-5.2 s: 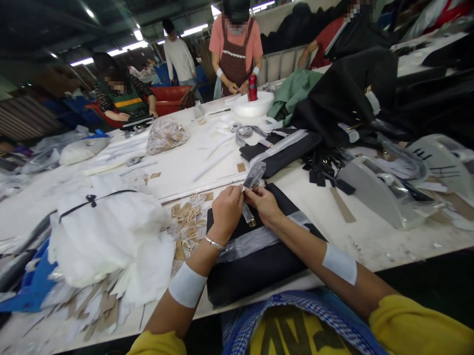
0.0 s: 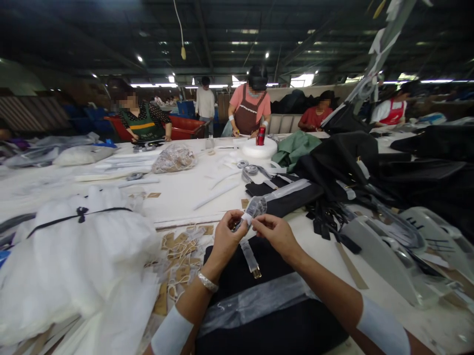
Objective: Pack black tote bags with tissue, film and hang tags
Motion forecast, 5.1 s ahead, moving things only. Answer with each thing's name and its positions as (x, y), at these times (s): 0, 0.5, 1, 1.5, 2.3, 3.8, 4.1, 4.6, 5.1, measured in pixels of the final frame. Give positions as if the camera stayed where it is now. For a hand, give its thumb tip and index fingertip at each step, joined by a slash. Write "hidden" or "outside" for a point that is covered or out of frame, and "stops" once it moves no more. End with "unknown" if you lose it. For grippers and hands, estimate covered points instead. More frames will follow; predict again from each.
black tote bag with film-wrapped handles: (263, 296) (258, 293) (259, 298) (262, 303) (259, 292) (259, 279) (262, 285) (259, 288) (261, 295)
left hand: (247, 221)/(244, 215) (247, 225)/(244, 220) (249, 225)/(245, 219) (239, 222)/(235, 216) (249, 226)/(247, 223) (250, 224)/(245, 220) (250, 219)/(246, 216) (235, 199)/(235, 195) (170, 227)/(170, 226)
right hand: (252, 221)/(253, 225) (253, 226)/(252, 233) (256, 226)/(254, 232) (266, 221)/(265, 226) (250, 224)/(249, 232) (254, 221)/(249, 222) (252, 215)/(249, 216) (269, 246)/(261, 244) (279, 269)/(269, 261)

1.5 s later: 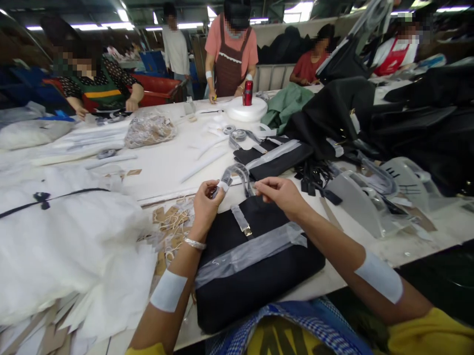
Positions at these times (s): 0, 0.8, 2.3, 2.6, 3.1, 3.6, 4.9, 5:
black tote bag with film-wrapped handles: (253, 254) (251, 247) (250, 236) (253, 241) (250, 243) (252, 248) stops
left hand: (227, 189)/(222, 184) (236, 192)/(234, 189) (237, 190)/(233, 187) (237, 185)/(233, 183) (222, 167)/(221, 162) (156, 202)/(156, 201) (155, 173)/(155, 174) (164, 181)/(166, 178)
right hand: (254, 185)/(253, 190) (238, 190)/(238, 198) (241, 187)/(237, 188) (239, 180)/(236, 182) (258, 208)/(250, 207) (267, 227)/(258, 222) (195, 207)/(186, 192) (195, 208)/(187, 201)

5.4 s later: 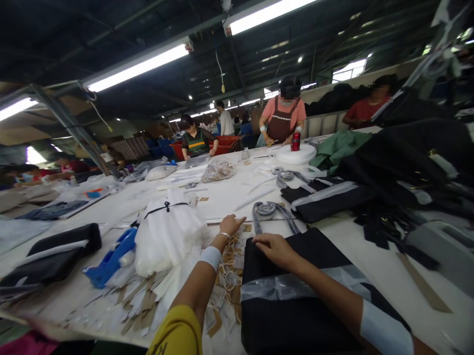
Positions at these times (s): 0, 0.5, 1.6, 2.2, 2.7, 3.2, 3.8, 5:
brown hang tag with string: (241, 229) (233, 212) (263, 233) (269, 235) (276, 238) (285, 244) (279, 235) (278, 233)
left hand: (245, 220)/(238, 219) (235, 207)/(235, 210) (263, 218)/(263, 217) (248, 216)/(247, 207) (262, 240)/(261, 242) (260, 219)/(260, 225) (272, 200)/(273, 206) (256, 226)/(257, 229)
right hand: (257, 243)/(251, 242) (258, 224)/(254, 217) (263, 211)/(260, 208) (279, 231)/(274, 218) (290, 227)/(281, 210) unknown

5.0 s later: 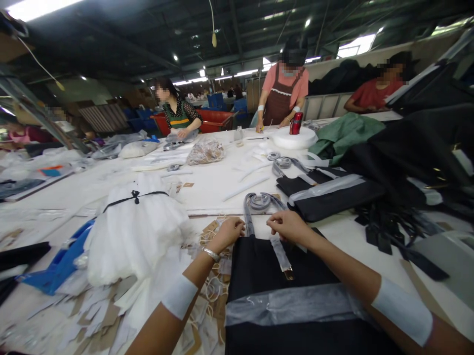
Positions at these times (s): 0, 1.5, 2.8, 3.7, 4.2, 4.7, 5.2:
brown hang tag with string: (273, 234) (258, 226) (259, 228) hidden hidden hidden hidden
left hand: (247, 224)/(248, 227) (249, 225)/(250, 215) (250, 236)/(254, 218) (265, 258)/(263, 236) (331, 347)/(337, 311) outside/(336, 341) (301, 238)/(294, 242)
right hand: (267, 221)/(269, 227) (263, 231)/(260, 220) (261, 220)/(259, 213) (319, 227)/(313, 223) (409, 248)/(397, 243) unknown

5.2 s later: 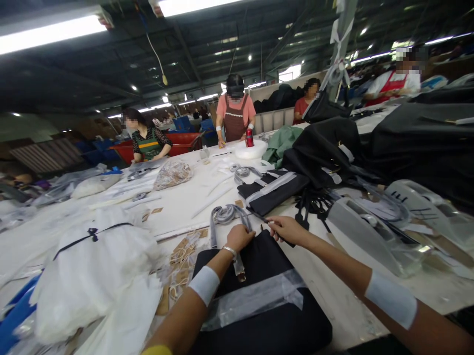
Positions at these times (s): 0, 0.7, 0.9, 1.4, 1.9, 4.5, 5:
black leather strap tag: (267, 223) (252, 227) (253, 226) (244, 223) (246, 223) hidden (250, 229)
left hand: (255, 232)/(252, 237) (247, 230)/(250, 228) (239, 230)/(239, 231) (244, 225)/(242, 217) (241, 220)/(241, 219) unknown
right hand: (268, 225)/(263, 224) (259, 227)/(254, 228) (262, 227)/(259, 225) (245, 227)/(243, 225) (247, 227)/(245, 223) unknown

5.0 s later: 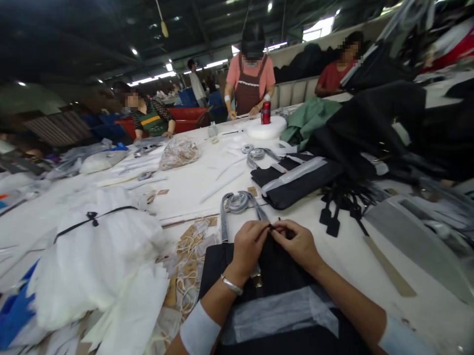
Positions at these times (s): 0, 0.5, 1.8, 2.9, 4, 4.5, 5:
left hand: (268, 229)/(272, 223) (270, 229)/(272, 220) (276, 231)/(272, 227) (272, 234)/(277, 233) (268, 229)/(271, 223) (266, 225)/(260, 218) (263, 230)/(262, 222)

